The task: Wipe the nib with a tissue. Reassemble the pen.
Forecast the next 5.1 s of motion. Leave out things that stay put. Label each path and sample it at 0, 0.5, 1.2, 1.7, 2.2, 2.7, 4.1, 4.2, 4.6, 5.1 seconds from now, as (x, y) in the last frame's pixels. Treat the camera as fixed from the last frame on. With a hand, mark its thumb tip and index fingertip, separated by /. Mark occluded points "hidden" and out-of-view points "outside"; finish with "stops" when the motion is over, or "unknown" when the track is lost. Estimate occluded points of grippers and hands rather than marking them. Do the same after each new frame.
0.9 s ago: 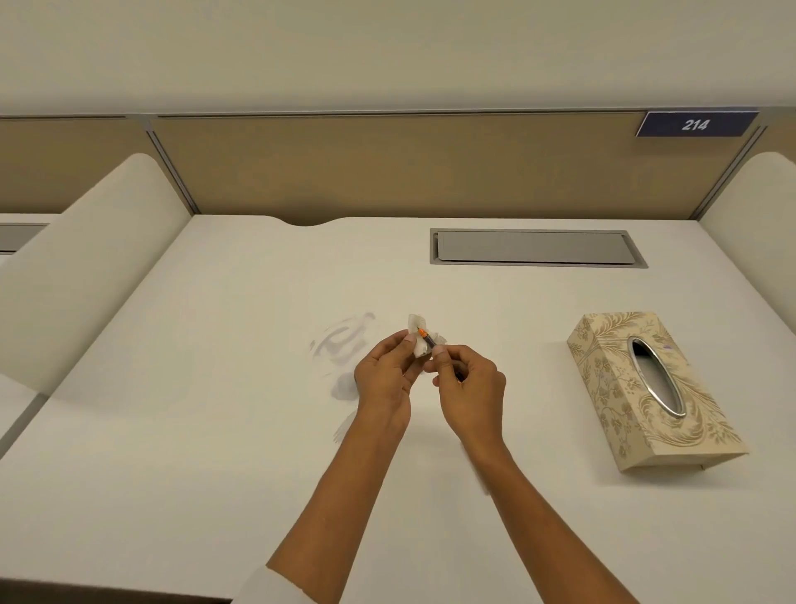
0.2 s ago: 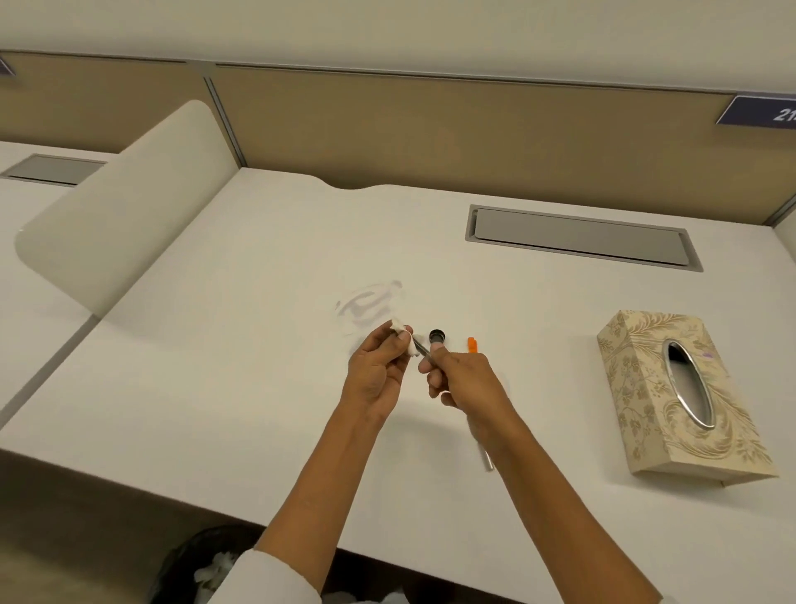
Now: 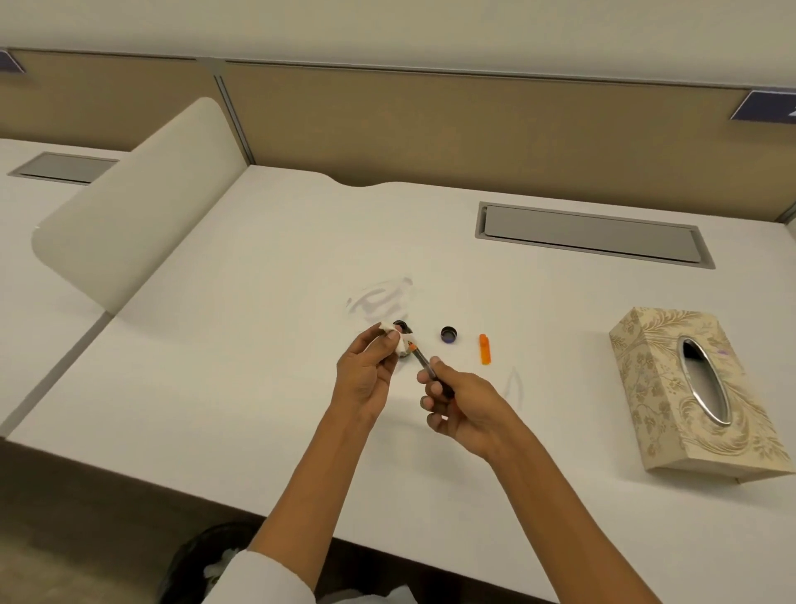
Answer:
crumpled white tissue: (399, 341) (334, 382) (340, 392) (346, 397) (352, 402) (359, 408) stops
pen nib section with orange tip and ink converter: (420, 356) (376, 370) (375, 375) (383, 368) (398, 361) (424, 359) (454, 344) (455, 342) (461, 334) (468, 333)
silver pen barrel: (491, 438) (491, 438) (491, 438) (491, 438) (491, 438) (485, 425) (468, 375) (470, 373) (480, 367) (487, 371)
left hand: (398, 337)/(393, 326) (334, 380)/(328, 372) (336, 388)/(336, 380) (372, 375)/(373, 369) (401, 361)/(406, 371) (425, 360)/(434, 362) (458, 349)/(469, 350) (460, 345)/(472, 348) (465, 338)/(478, 339) (471, 337)/(484, 340)
right hand: (430, 360)/(419, 380) (372, 381)/(361, 383) (369, 392)/(363, 387) (379, 392)/(375, 380) (453, 409)/(475, 404) (485, 434)/(488, 426) (474, 391)/(477, 385) (479, 387)/(481, 383) (493, 389)/(495, 386) (506, 389)/(497, 391)

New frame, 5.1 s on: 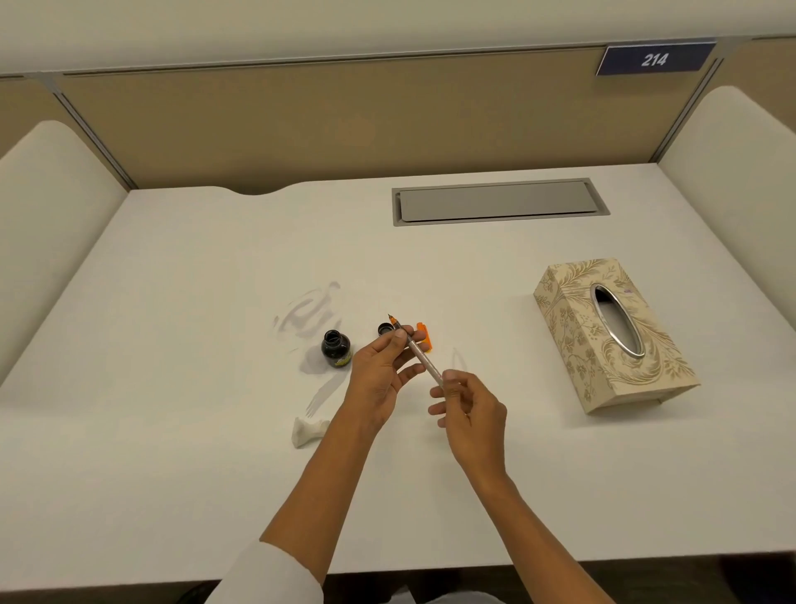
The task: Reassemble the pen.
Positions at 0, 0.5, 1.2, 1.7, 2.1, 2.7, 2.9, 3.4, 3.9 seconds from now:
pen nib section with orange tip and ink converter: (400, 329) (404, 326) (419, 326) (451, 344) (454, 360) stops
silver pen barrel: (427, 362) (427, 358) (439, 358) (453, 374) (459, 387) (461, 390) stops
left hand: (404, 333)/(417, 332) (409, 329)/(422, 329) (423, 331)/(436, 330) (452, 350)/(456, 353) (468, 374)/(447, 365) (469, 375)/(446, 368) (467, 376)/(444, 369) (418, 375)/(398, 366) (300, 421)/(286, 392)
right hand: (448, 376)/(440, 380) (448, 375)/(435, 389) (448, 376)/(444, 383) (446, 389)/(451, 382) (459, 396)/(460, 399) (456, 394)/(462, 399) (455, 393)/(464, 403) (441, 390)/(462, 374) (333, 428)/(343, 399)

